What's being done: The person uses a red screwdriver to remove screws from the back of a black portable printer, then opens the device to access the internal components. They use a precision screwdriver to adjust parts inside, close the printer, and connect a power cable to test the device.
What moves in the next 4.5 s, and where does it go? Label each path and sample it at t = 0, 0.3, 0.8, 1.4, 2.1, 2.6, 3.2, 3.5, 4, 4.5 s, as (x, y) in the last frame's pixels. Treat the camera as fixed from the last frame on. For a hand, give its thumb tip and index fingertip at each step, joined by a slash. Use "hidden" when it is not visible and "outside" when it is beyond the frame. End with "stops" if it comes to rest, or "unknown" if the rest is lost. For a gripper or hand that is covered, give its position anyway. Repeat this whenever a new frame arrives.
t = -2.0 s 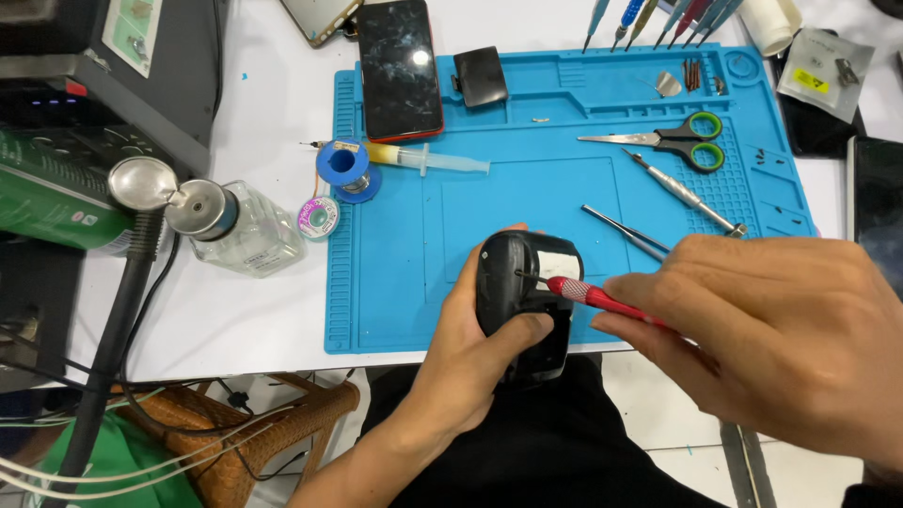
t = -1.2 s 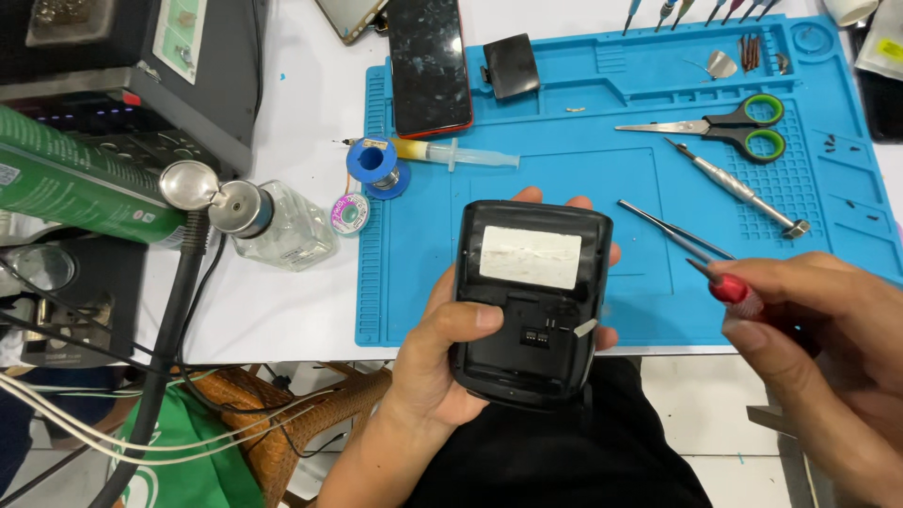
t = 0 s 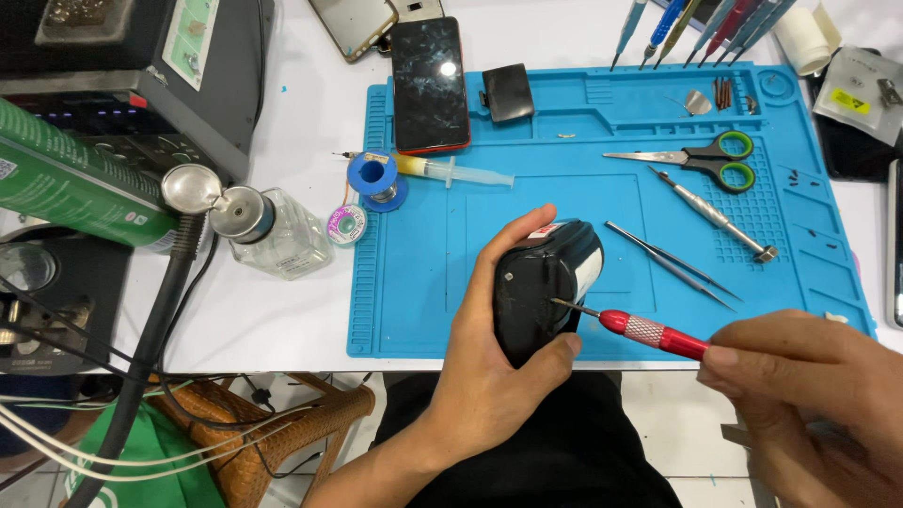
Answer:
left hand: (577, 346)/(553, 220) (573, 347)/(552, 223) (572, 346)/(552, 225) (567, 339)/(553, 236) (566, 339)/(550, 234) (564, 342)/(553, 235) (565, 349)/(544, 240) (562, 359)/(544, 249) stops
right hand: (721, 367)/(696, 359) (717, 376)/(694, 352) (704, 377)/(689, 355) (663, 358)/(692, 344) (647, 360)/(665, 333) (650, 359)/(670, 332) (653, 377)/(671, 328) (666, 375)/(692, 343) (664, 384)/(698, 359) (668, 375)/(684, 356)

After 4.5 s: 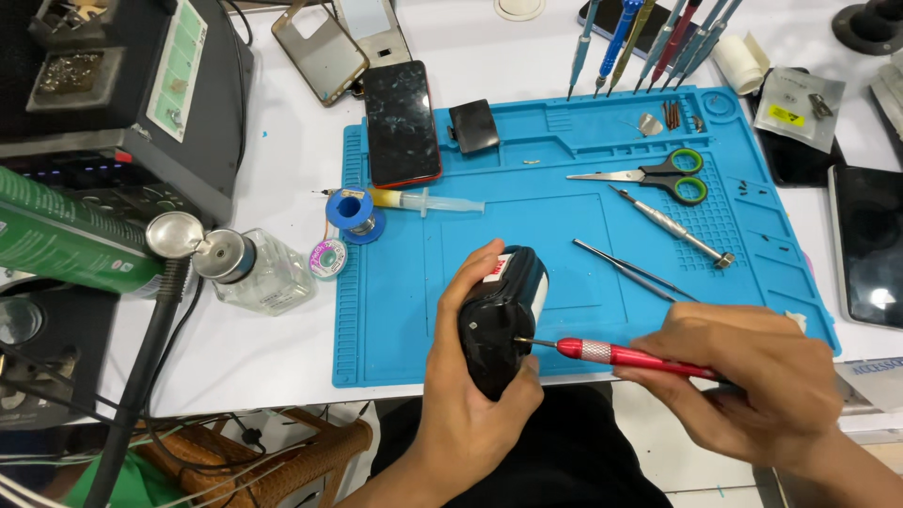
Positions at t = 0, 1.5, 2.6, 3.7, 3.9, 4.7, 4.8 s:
black portable printer: (502, 317) (493, 318) (492, 317) (473, 316) (478, 315) (458, 307) (451, 310)
red screwdriver: (624, 357) (618, 360) outside (861, 119) outside (782, 172) (760, 176)
left hand: (528, 369)/(500, 270) (522, 366)/(492, 269) (516, 355)/(461, 249) (502, 349)/(441, 254) (508, 351)/(447, 250) (485, 334)/(434, 249) (477, 343)/(428, 251)
right hand: (621, 378)/(635, 358) (611, 384)/(626, 344) outside (852, 139)/(863, 159) outside (773, 201)/(788, 195) (768, 198)/(764, 190)

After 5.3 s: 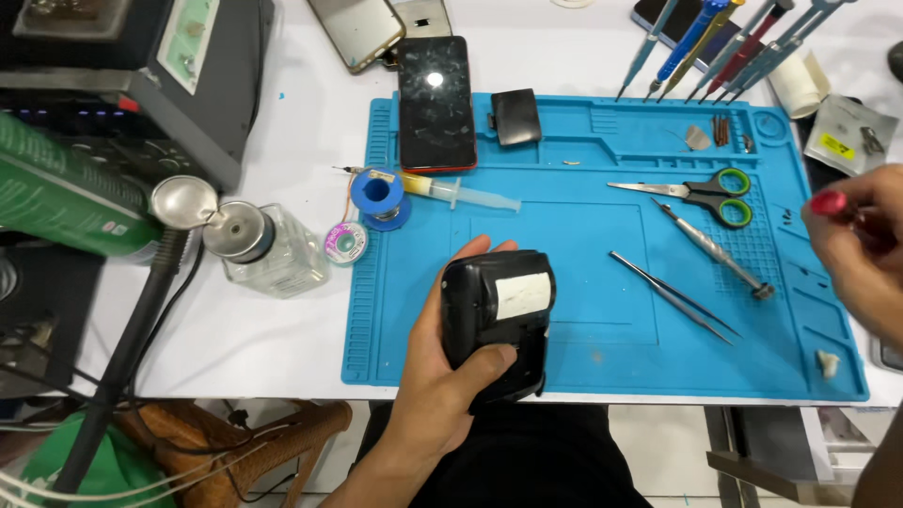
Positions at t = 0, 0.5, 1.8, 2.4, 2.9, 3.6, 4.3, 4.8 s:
black portable printer: (498, 322) (535, 356) (539, 346) (531, 338) (538, 327) (528, 329) (536, 337) (524, 329)
red screwdriver: (832, 206) (667, 340) (720, 293) (746, 318) (638, 337) (602, 323) (638, 316) (902, 204)
left hand: (514, 356)/(492, 250) (528, 380)/(540, 273) (535, 366)/(542, 267) (530, 358)/(534, 264) (538, 349)/(536, 254) (532, 346)/(534, 262) (545, 359)/(540, 264) (534, 343)/(527, 268)
right hand: (811, 218)/(821, 211) (630, 338)/(627, 335) (722, 260)/(665, 290) (715, 331)/(746, 302) (611, 297)/(603, 285) (602, 302)/(604, 303) (620, 320)/(608, 319) (861, 233)/outside

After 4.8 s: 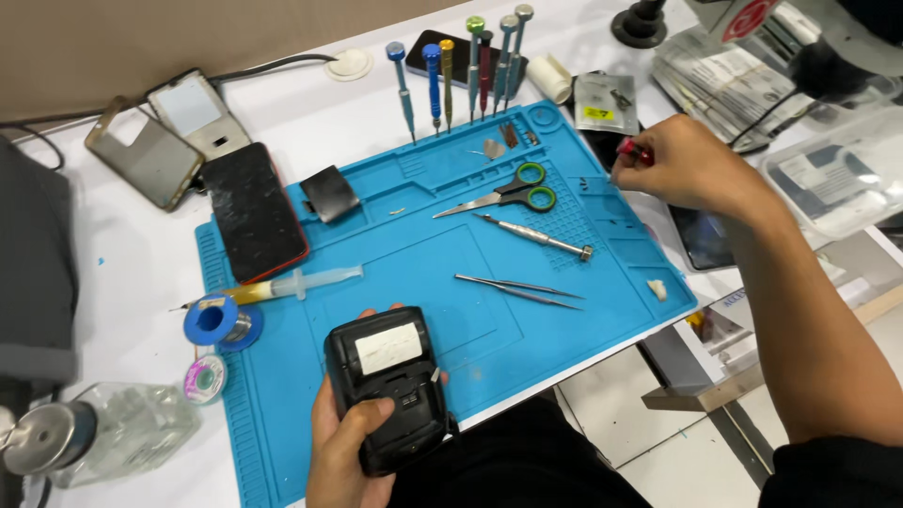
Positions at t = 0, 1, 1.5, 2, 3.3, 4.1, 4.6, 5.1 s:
black portable printer: (387, 388) (388, 390) (390, 390) (391, 388) (388, 410) (378, 394) (338, 385) (339, 390)
red screwdriver: (635, 151) (602, 163) (600, 157) (593, 163) (465, 318) (453, 302) (506, 326) (452, 384)
left hand: (391, 401)/(377, 328) (394, 403)/(373, 325) (394, 403)/(376, 326) (397, 408)/(379, 325) (376, 430)/(393, 339) (366, 409)/(383, 347) (336, 399)/(329, 352) (340, 404)/(332, 353)
right hand: (624, 182)/(659, 187) (592, 189)/(581, 181) (586, 188)/(594, 186) (581, 191)/(586, 189) (431, 362)/(431, 354) (416, 344)/(417, 336) (486, 340)/(474, 344) (484, 361)/(457, 373)

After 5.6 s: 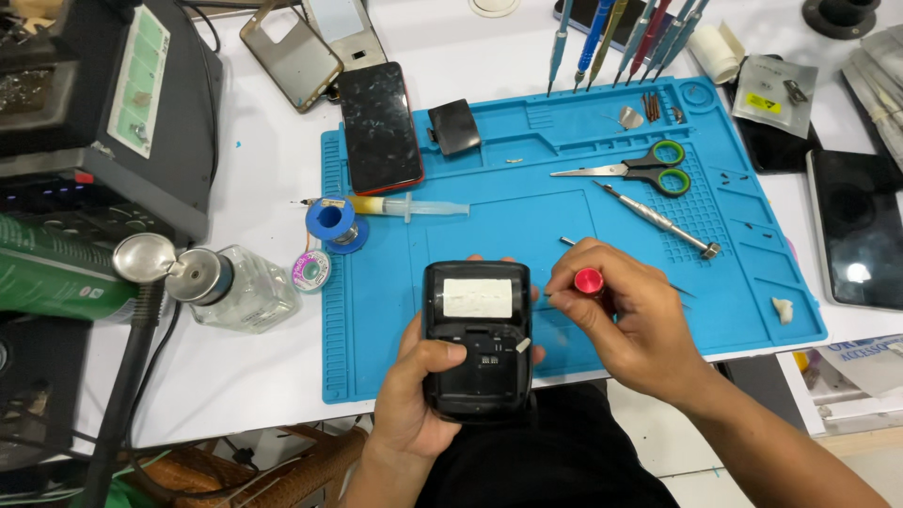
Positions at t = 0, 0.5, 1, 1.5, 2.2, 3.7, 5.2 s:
red screwdriver: (590, 284) (591, 288) (586, 286) (618, 273) (595, 281) (582, 287) (557, 302)
left hand: (467, 352)/(491, 273) (487, 368)/(492, 275) (483, 369)/(497, 279) (472, 351)/(493, 288) (470, 352)/(481, 297) (476, 352)/(483, 293) (478, 360)/(478, 279)
right hand: (557, 300)/(551, 305) (549, 308)/(560, 317) (547, 315)/(565, 306) (643, 240)/(598, 274) (575, 295)/(600, 279) (569, 335)/(605, 297) (584, 354)/(582, 318)

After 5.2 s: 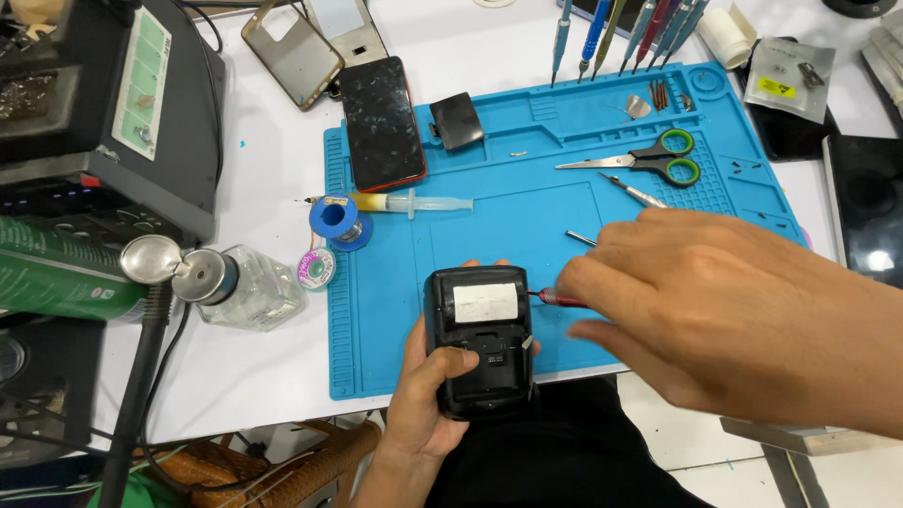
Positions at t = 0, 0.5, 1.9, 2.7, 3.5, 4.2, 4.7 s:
red screwdriver: (562, 298) (548, 299) (546, 293) (539, 295) (541, 294) (542, 296) (551, 298)
right hand: (590, 351)/(587, 314) (607, 329)/(605, 369) (567, 327)/(637, 317) (567, 327)/(629, 321) (557, 323)/(634, 316) (560, 324)/(624, 317) (558, 333)/(622, 317)

